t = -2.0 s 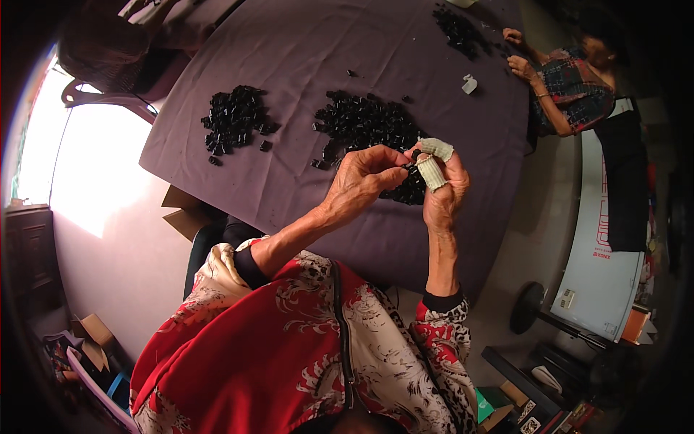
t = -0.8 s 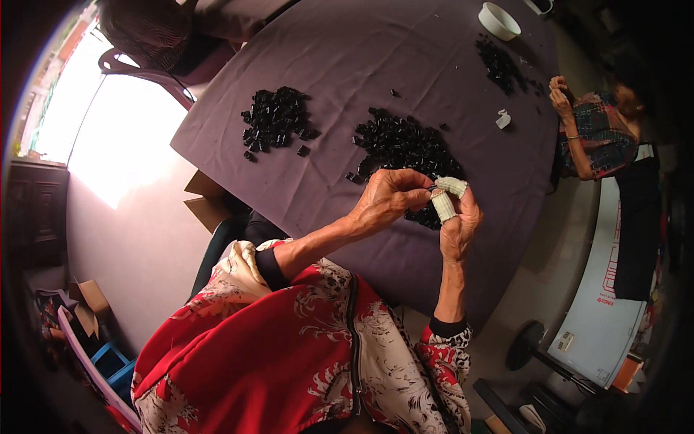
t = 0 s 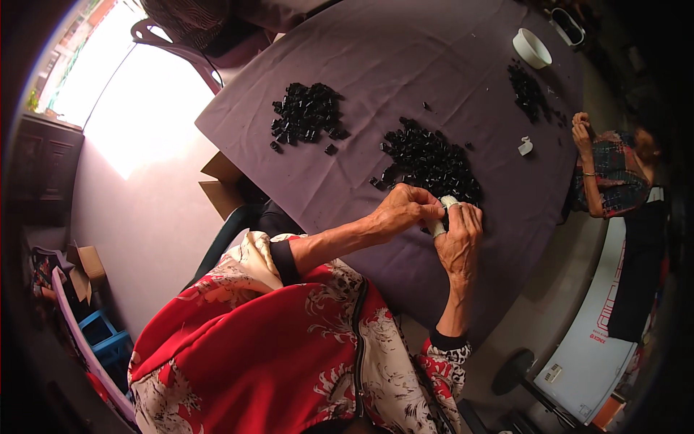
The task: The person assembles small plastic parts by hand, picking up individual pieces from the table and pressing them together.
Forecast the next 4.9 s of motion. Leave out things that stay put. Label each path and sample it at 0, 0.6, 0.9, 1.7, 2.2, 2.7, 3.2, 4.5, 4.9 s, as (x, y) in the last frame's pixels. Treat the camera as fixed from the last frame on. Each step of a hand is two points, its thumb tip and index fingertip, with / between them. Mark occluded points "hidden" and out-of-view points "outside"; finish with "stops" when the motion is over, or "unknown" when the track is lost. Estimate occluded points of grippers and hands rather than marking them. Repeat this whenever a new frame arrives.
left hand: (442, 212)/(441, 213) (440, 220)/(436, 222) (437, 221)/(433, 222) (432, 229)/(428, 232) (418, 199)/(416, 192) (310, 110)/(307, 100) (383, 213)/(386, 205) stops
right hand: (431, 214)/(449, 211) (425, 218)/(446, 218) (425, 220)/(443, 221) (420, 225)/(436, 232) (427, 232)/(444, 232) (424, 250)/(432, 255) (423, 246)/(431, 253) stops

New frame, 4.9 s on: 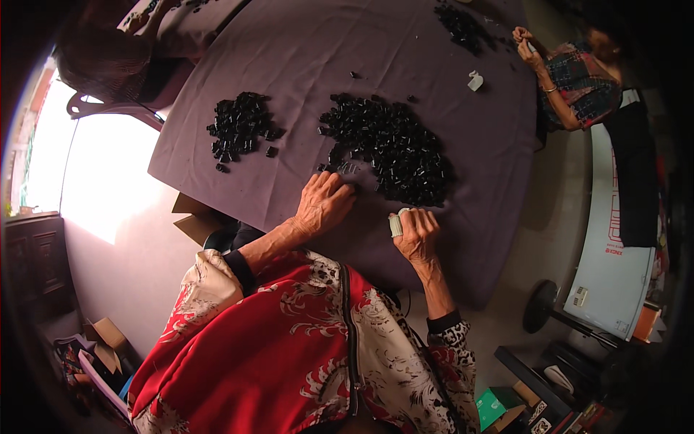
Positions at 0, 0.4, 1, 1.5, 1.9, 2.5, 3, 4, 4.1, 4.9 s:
small black plastic piece: (357, 189) (357, 189) (357, 189) (357, 189) (357, 189) (357, 189) (357, 189) hidden hidden (370, 182)
small metal wire clip: hidden hidden hidden hidden hidden hidden hidden (344, 173) (348, 172) (367, 182)
left hand: (351, 200)/(351, 189) (350, 200)/(350, 191) (350, 200)/(351, 191) (346, 201)/(348, 190) (346, 202)/(347, 193) (336, 220)/(337, 213) (324, 194)/(324, 192) (334, 180)/(340, 178) (338, 180)/(344, 176) (363, 186)/(365, 180)
right hand: (397, 215)/(405, 221) (395, 214)/(405, 220) (393, 213)/(405, 221) (390, 214)/(401, 220) (391, 214)/(402, 218) (395, 211)/(406, 217) (391, 204)/(397, 204) (373, 180)/(369, 174) (373, 182)/(371, 176) (383, 186)/(381, 181)

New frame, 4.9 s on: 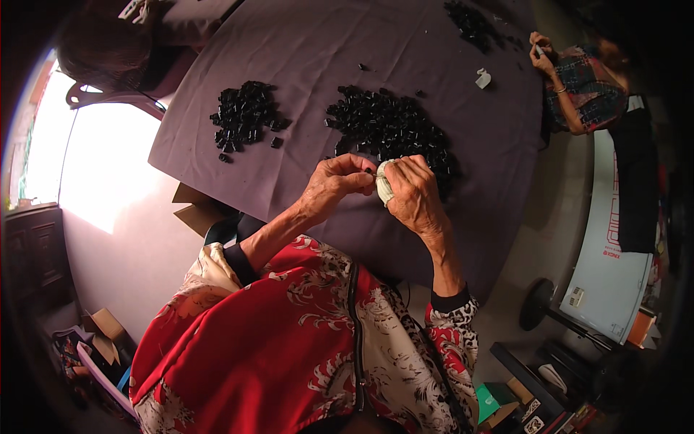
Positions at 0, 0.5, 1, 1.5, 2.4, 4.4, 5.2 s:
small metal wire clip: (373, 175) (380, 172) (380, 174) (371, 186) (352, 159) (383, 170) hidden
left hand: (369, 178)/(370, 173) (373, 176)/(376, 169) (376, 182)/(381, 173) (367, 192)/(373, 186) (345, 161)/(349, 158) (382, 176)/(382, 173) (378, 174)/(379, 174)
right hand: (389, 179)/(387, 174) (393, 180)/(392, 170) (395, 183)/(393, 173) (385, 190)/(385, 180) (371, 178)/(367, 172) (402, 175)/(391, 161) (396, 184)/(392, 175)

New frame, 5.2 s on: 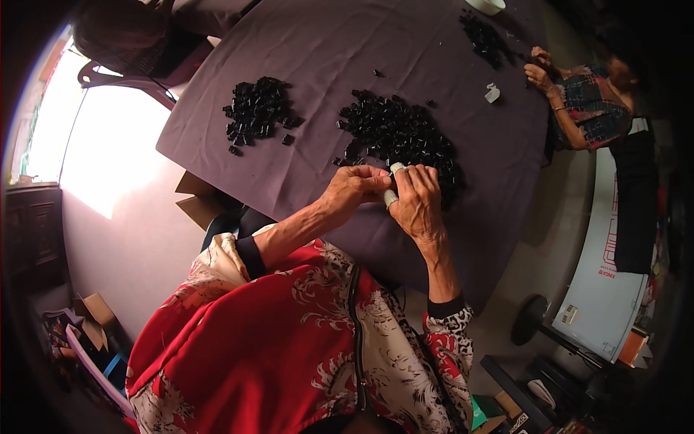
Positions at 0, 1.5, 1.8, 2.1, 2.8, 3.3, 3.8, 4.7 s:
left hand: (385, 178)/(386, 178) (389, 201)/(390, 204) (389, 204)/(389, 208) (388, 206)/(388, 210) (300, 143)/(295, 138) (294, 134)/(287, 128) outside/(499, 412) unknown
right hand: (401, 190)/(399, 180) (396, 203)/(398, 204) (383, 204)/(398, 207) (380, 206)/(398, 210) (384, 211)/(391, 209) (388, 218)/(394, 218) (382, 211)/(394, 218) (385, 212)/(394, 218)

